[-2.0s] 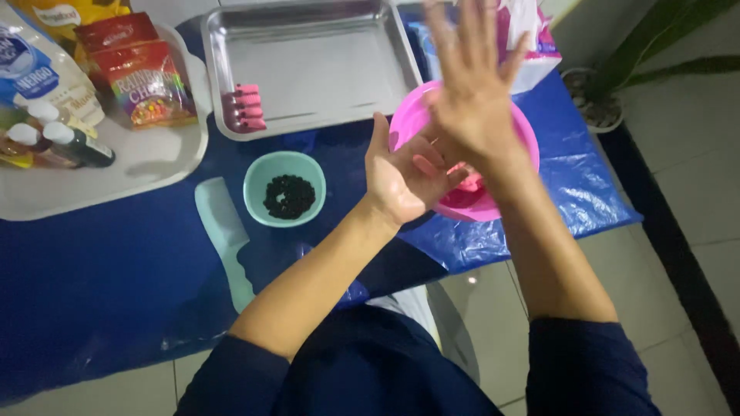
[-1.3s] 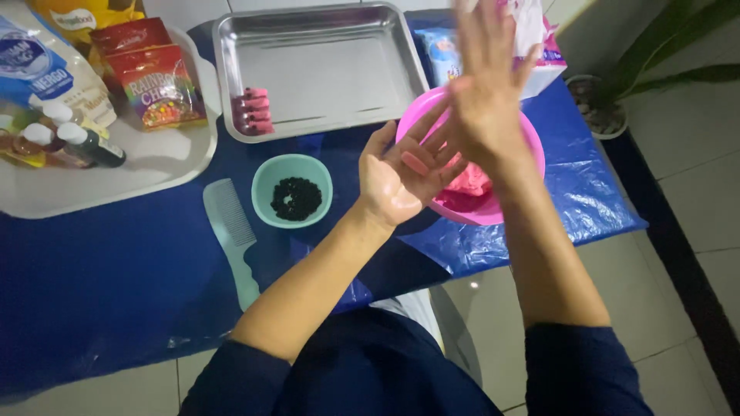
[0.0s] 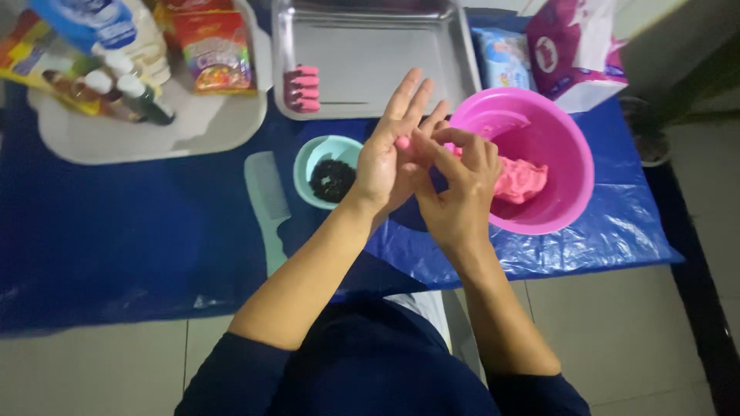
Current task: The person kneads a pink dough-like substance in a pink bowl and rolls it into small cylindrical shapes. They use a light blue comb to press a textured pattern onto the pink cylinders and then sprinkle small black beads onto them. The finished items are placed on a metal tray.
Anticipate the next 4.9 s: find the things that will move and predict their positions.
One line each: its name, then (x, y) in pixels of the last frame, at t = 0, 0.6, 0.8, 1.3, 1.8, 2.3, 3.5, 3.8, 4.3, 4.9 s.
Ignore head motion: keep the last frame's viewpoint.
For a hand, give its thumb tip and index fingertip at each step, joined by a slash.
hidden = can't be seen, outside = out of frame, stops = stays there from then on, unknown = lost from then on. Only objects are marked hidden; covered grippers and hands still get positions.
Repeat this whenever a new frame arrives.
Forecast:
light blue comb: (269, 216) (272, 219) (256, 205) (266, 147) (345, 135) (292, 115) (344, 153) (343, 149) (330, 194) (269, 172)
small pink dough cylinder: (404, 143) (396, 155) (396, 153) (402, 111) (348, 128) hidden (343, 127) (337, 123) (335, 152) (346, 170)
left hand: (415, 114)/(412, 67) (279, 191)/(239, 160) (272, 203)/(228, 157) (259, 129)/(235, 92) (326, 117)/(344, 100) (300, 127)/(330, 97) (302, 130)/(328, 104) (301, 129)/(323, 100) (300, 165)/(319, 133) (265, 172)/(260, 133)
right hand: (408, 167)/(415, 139) (388, 159)/(397, 150) (388, 157)/(396, 152) (394, 111)/(399, 107) (340, 132)/(354, 132) (282, 106)/(284, 65) (318, 51)/(329, 27) (345, 140)/(339, 128) (340, 165)/(339, 150) (347, 177)/(347, 168)

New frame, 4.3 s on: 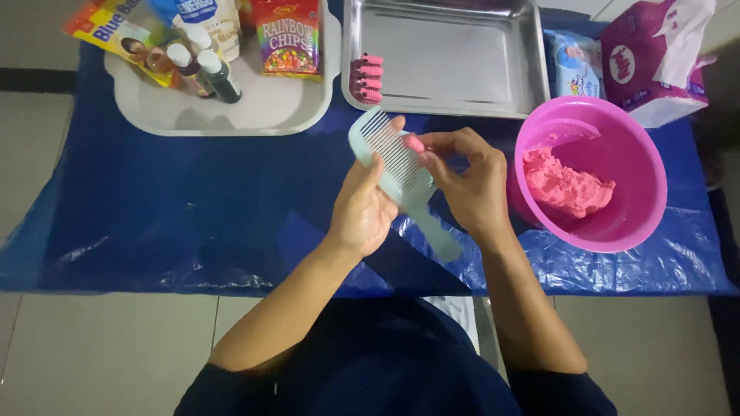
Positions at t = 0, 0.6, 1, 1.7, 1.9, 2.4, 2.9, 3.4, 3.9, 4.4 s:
light blue comb: (402, 185) (331, 156) (329, 169) (327, 194) (327, 194) hidden hidden hidden hidden hidden
small pink dough cylinder: (414, 143) (419, 163) (395, 139) (343, 117) (339, 121) (345, 131) (357, 141) (361, 145) (352, 141) (344, 139)
left hand: (378, 153)/(396, 122) (326, 156)/(327, 116) (359, 116)/(388, 89) (343, 101)/(353, 68) (335, 100)/(351, 75) (336, 115)/(365, 87) (353, 127)/(377, 97) (355, 133)/(378, 101) (350, 128)/(367, 102) (343, 121)/(364, 99)
right hand: (417, 157)/(419, 142) (418, 170)/(420, 160) (400, 143)/(404, 133) (399, 148)/(397, 147) (380, 170)/(381, 168) (375, 169)/(381, 169) (390, 144)/(387, 143) (368, 141)/(366, 137) (357, 140)/(358, 136) (351, 131)/(347, 135)

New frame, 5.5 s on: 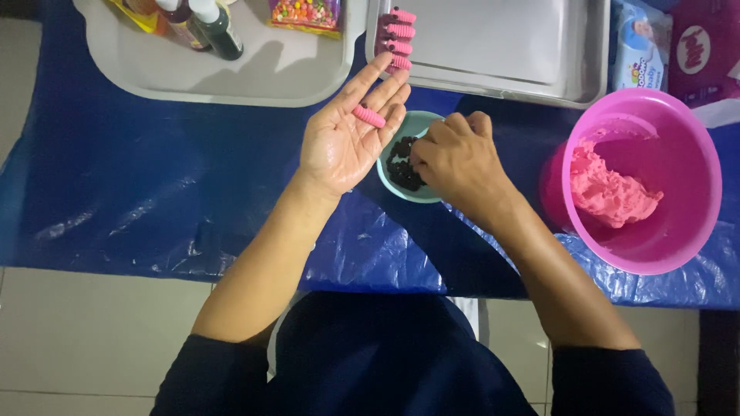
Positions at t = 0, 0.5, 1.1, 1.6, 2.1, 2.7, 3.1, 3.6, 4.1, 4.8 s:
small pink dough cylinder: (369, 116) (376, 121) (380, 124) (378, 124) (370, 120) (406, 45) outside outside outside (418, 7)
left hand: (360, 88)/(386, 58) (371, 101)/(396, 65) (371, 111)/(395, 65) (363, 107)/(392, 58) (355, 102)/(369, 46) (321, 93)/(335, 29) (266, 75)/(294, 40) (276, 76)/(307, 45) (281, 75)/(315, 45) (418, 363)/(418, 319)
right hand: (418, 155)/(422, 160) (380, 130)/(384, 128) (376, 128)/(379, 108) (376, 128)/(376, 113) (381, 130)/(382, 111) (416, 53)/(422, 46) outside outside outside (675, 186)/(661, 186)

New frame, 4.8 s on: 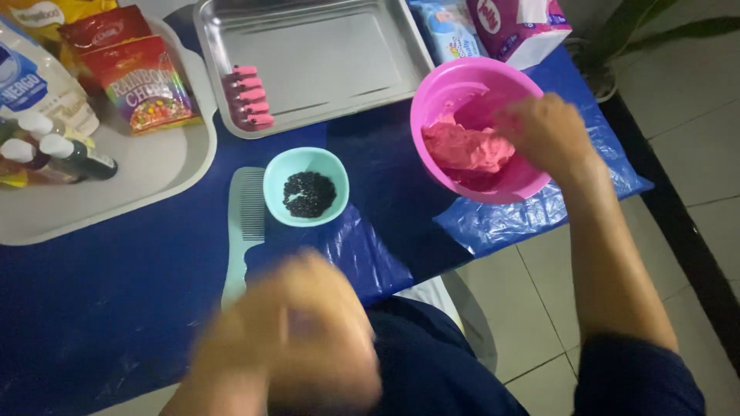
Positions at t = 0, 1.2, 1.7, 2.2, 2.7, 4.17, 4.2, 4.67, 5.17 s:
small pink dough cylinder: hidden hidden hidden hidden hidden (505, 100) (503, 101) (493, 105) (483, 109)
left hand: (344, 360)/(338, 322) (452, 80)/(469, 69) (468, 70)/(496, 58) (494, 66)/(515, 69) (461, 63)/(539, 62) (492, 76)/(537, 56) (498, 78)/(535, 54) (447, 139)/(440, 73) (462, 83)/(503, 66)
right hand: (501, 117)/(496, 120) (478, 132)/(481, 127) (486, 119)/(475, 103) (559, 120)/(548, 49) (533, 102)/(517, 7) (613, 24)/outside (621, 22)/outside (463, 93)/(464, 9) (652, 65)/outside

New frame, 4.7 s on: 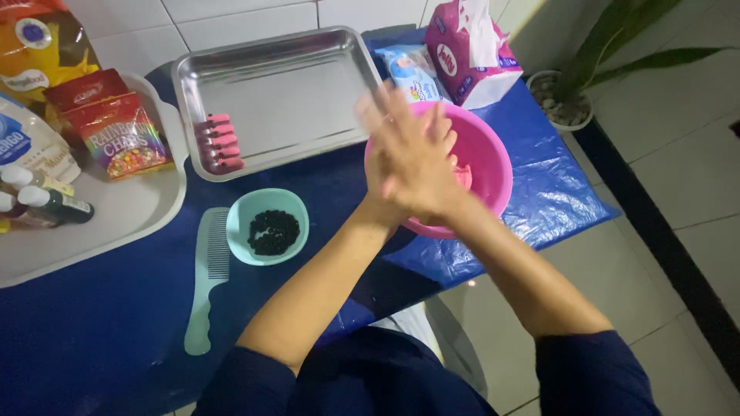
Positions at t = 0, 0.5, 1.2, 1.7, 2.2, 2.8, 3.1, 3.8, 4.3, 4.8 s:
light blue comb: (208, 277) (208, 277) (208, 277) (208, 277) (208, 277) (208, 277) (208, 277) (208, 277) (204, 280) (213, 216)
small pink dough cylinder: (429, 149) (423, 152) hidden hidden (406, 175) (338, 196) (276, 202) (280, 187) (315, 176) (253, 171)
left hand: (378, 183)/(376, 122) (403, 129)/(436, 113) (414, 137)/(418, 118) (380, 137)/(413, 114) (405, 155)/(429, 132) (304, 178)/(351, 149) (258, 198)/(267, 154) (167, 254)/(156, 227) (210, 254)/(186, 226) (191, 190)/(167, 165)
right hand: (391, 141)/(391, 67) (539, 121)/(512, 31) (426, 107)/(422, 49) (377, 180)/(373, 99) (531, 85)/(511, 21) (368, 108)/(373, 67) (300, 200)/(297, 195) (278, 197)/(276, 186) (314, 178)/(313, 173) (250, 180)/(251, 168)

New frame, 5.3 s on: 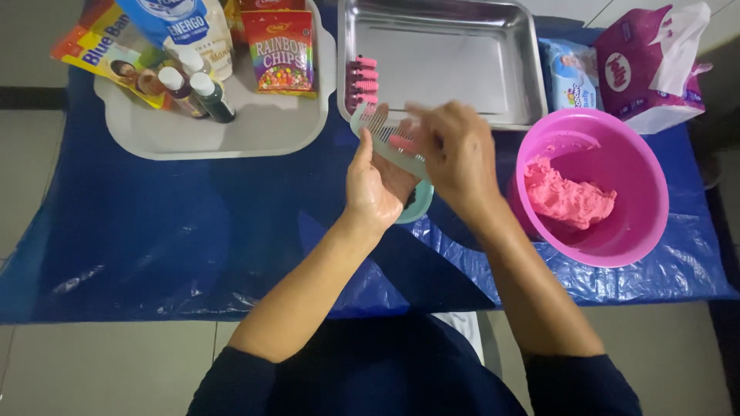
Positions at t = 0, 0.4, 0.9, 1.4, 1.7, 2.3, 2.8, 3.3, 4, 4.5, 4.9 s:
light blue comb: (405, 155) (361, 134) (412, 171) (418, 172) (412, 170) (320, 195) (309, 270) stops
small pink dough cylinder: (404, 143) (405, 144) (408, 145) (410, 145) (407, 141) (407, 153) (424, 174) (385, 176) (352, 157) (345, 160) (354, 165)
left hand: (363, 125)/(391, 108) (372, 137)/(399, 113) (379, 144)/(408, 116) (370, 142)/(391, 122) (368, 142)/(395, 126) (303, 161)/(300, 138) (334, 158)/(329, 130) (382, 160)/(400, 123) (342, 135)/(364, 111) (337, 138)/(357, 110) (348, 146)/(365, 113)
right hand: (408, 127)/(405, 112) (358, 120)/(362, 72) (380, 91)/(392, 53) (426, 112)/(423, 96) (415, 166)/(410, 147) (402, 163)/(411, 148) (420, 180)/(429, 172) (382, 183)/(391, 170) (387, 206)/(390, 198) (390, 202)/(395, 200) (391, 194)/(399, 196)

